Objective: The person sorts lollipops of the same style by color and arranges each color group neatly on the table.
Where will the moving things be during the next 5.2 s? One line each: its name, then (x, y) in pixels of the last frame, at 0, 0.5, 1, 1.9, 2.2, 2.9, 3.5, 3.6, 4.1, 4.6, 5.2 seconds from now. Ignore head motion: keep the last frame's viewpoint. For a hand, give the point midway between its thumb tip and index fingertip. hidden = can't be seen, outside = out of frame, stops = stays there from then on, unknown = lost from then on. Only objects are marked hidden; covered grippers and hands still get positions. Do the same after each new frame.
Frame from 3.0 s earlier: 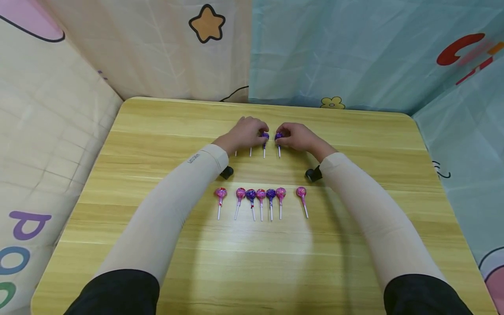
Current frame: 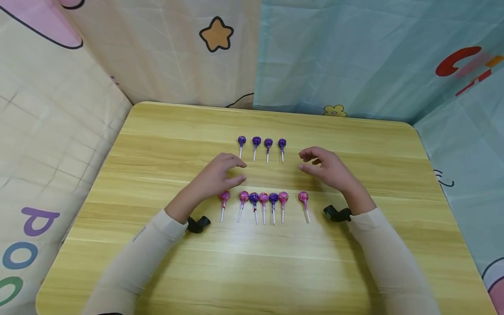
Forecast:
left hand: (244, 174) (248, 183) (254, 192) (255, 196) stops
right hand: (298, 161) (290, 170) (281, 182) (272, 194) (270, 196) stops

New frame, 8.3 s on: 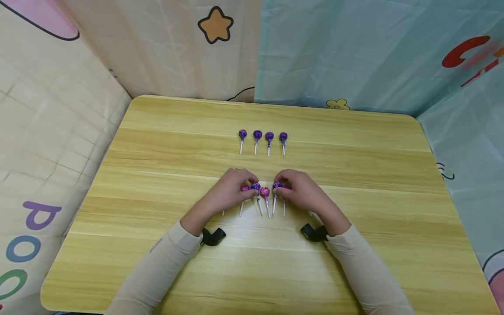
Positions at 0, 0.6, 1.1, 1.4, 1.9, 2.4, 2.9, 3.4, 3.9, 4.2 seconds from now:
purple lollipop: (257, 193) (258, 190) (262, 187) (264, 182) (270, 176) (283, 167) (289, 160) (294, 152) (297, 148) (297, 146)
purple lollipop: (276, 192) (280, 188) (285, 185) (289, 180) (294, 177) (298, 169) (302, 162) (307, 157) (308, 150) (309, 150)
left hand: (256, 189) (256, 185) (261, 180) (264, 175) (270, 171) (284, 162) (290, 154) (295, 146) (299, 142) (299, 140)
right hand: (273, 189) (276, 184) (282, 180) (286, 176) (291, 173) (295, 164) (299, 156) (304, 151) (306, 145) (307, 144)

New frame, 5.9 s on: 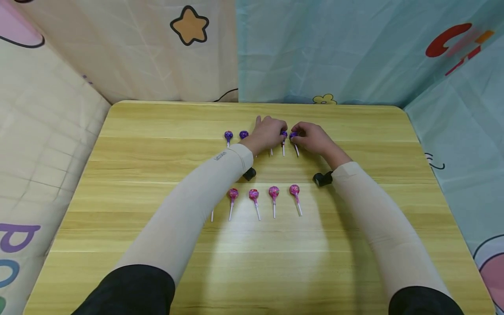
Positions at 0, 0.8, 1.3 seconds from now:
left hand: (286, 133) (285, 128) (268, 126)

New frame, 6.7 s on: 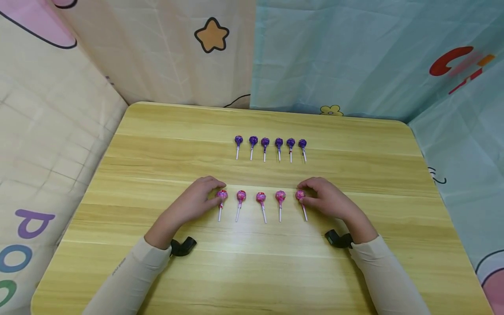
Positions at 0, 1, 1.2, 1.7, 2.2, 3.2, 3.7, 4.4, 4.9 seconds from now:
pink lollipop: (221, 201) (222, 200) (221, 200) (222, 200) (221, 199) (226, 189) (229, 182) (230, 176) (232, 175)
pink lollipop: (302, 200) (301, 200) (301, 200) (301, 200) (301, 198) (292, 182) (278, 176) (255, 175) (248, 175)
left hand: (223, 193) (223, 196) (223, 196) (223, 196) (223, 195) (226, 184) (230, 175) (231, 171) (234, 169)
right hand: (299, 195) (298, 196) (298, 197) (299, 197) (299, 195) (289, 177) (274, 171) (251, 171) (245, 171)

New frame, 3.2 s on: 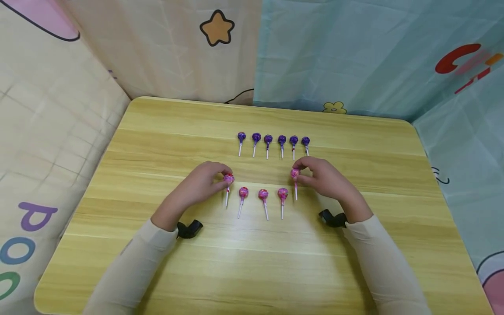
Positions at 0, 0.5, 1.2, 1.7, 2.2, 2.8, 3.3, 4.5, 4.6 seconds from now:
pink lollipop: (228, 186) (232, 178) (233, 173) stops
pink lollipop: (295, 180) (281, 174) (258, 172) (251, 172) stops
left hand: (229, 181) (233, 172) (234, 168) stops
right hand: (292, 174) (277, 169) (254, 168) (248, 168) stops

